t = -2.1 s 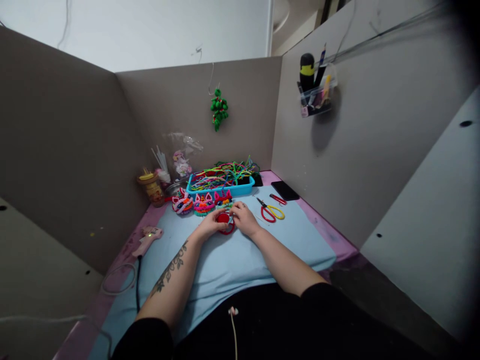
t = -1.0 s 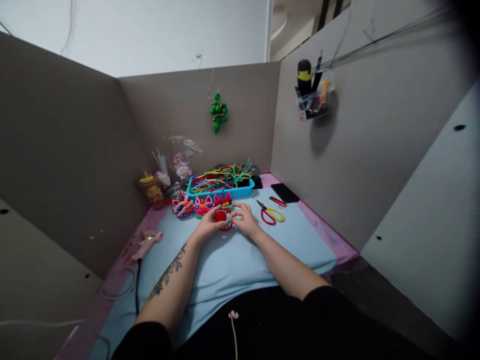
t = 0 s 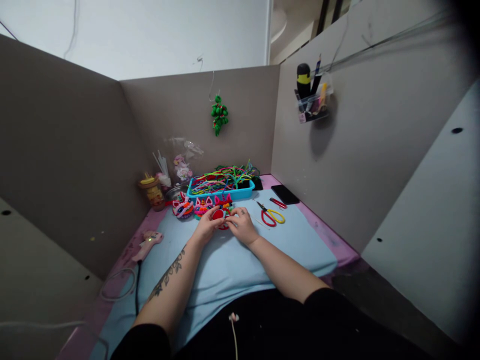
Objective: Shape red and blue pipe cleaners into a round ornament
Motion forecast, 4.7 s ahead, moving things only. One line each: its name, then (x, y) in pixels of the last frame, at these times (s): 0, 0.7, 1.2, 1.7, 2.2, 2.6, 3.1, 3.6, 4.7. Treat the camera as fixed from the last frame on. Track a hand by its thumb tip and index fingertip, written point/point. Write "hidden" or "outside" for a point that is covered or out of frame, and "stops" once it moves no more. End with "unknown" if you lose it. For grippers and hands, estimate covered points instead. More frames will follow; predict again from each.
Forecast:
right hand: (227, 221)/(224, 222) (231, 218)/(229, 211) (231, 218)/(229, 224) (233, 215)/(228, 216) (231, 215)/(231, 215) (229, 214)/(227, 217) (226, 223)/(223, 221) (229, 221)/(227, 216) (228, 219)/(229, 220)

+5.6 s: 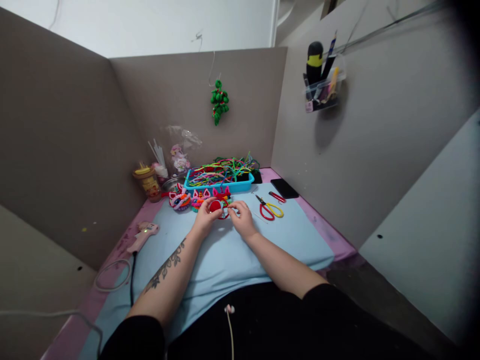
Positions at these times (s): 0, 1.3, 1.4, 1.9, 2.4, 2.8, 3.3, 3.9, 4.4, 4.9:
right hand: (230, 209)/(227, 209) (228, 211)/(226, 212) (227, 212)/(226, 212) (226, 214)/(227, 209) (227, 212)/(226, 210) (228, 211)/(226, 212) (227, 213)/(226, 211) (227, 217)/(228, 219) (229, 212)/(226, 210) (226, 213)/(227, 215)

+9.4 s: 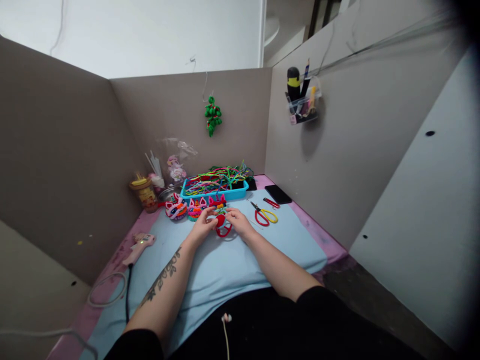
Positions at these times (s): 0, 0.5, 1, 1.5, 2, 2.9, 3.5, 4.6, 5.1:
red and blue pipe cleaner ornament: (223, 224) (221, 211) (222, 210) (221, 212) (221, 212) (218, 220) (217, 221) (220, 215) (219, 219)
left hand: (219, 220)/(216, 209) (221, 217)/(216, 207) (216, 213)/(210, 204) (213, 213)/(213, 214) (213, 214)/(213, 212) (210, 212)/(212, 208) (211, 213)/(212, 207) (220, 218)/(214, 207) (222, 220)/(217, 207)

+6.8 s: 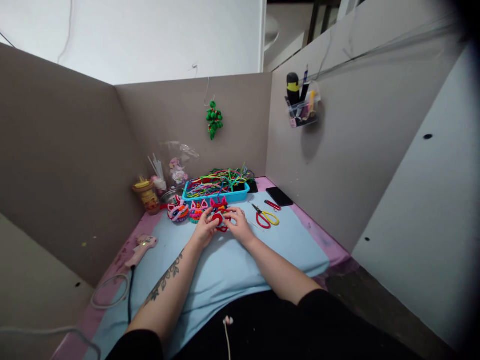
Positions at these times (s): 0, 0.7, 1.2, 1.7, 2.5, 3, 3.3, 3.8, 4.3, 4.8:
left hand: (220, 220)/(213, 207) (219, 219)/(213, 207) (219, 218)/(213, 208) (220, 219)/(211, 205) (221, 220)/(215, 208) (220, 219)/(214, 207) (220, 220)/(213, 207) (223, 225)/(216, 207) (222, 226)/(217, 207) (219, 219)/(219, 217)

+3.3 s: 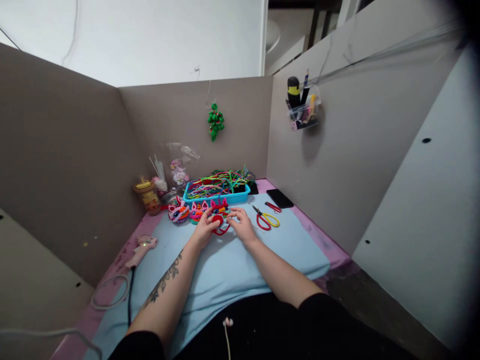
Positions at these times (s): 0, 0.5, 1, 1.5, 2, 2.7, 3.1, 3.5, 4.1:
left hand: (220, 221)/(214, 208) (223, 227)/(217, 208) (222, 227)/(218, 208) (219, 221)/(219, 218) stops

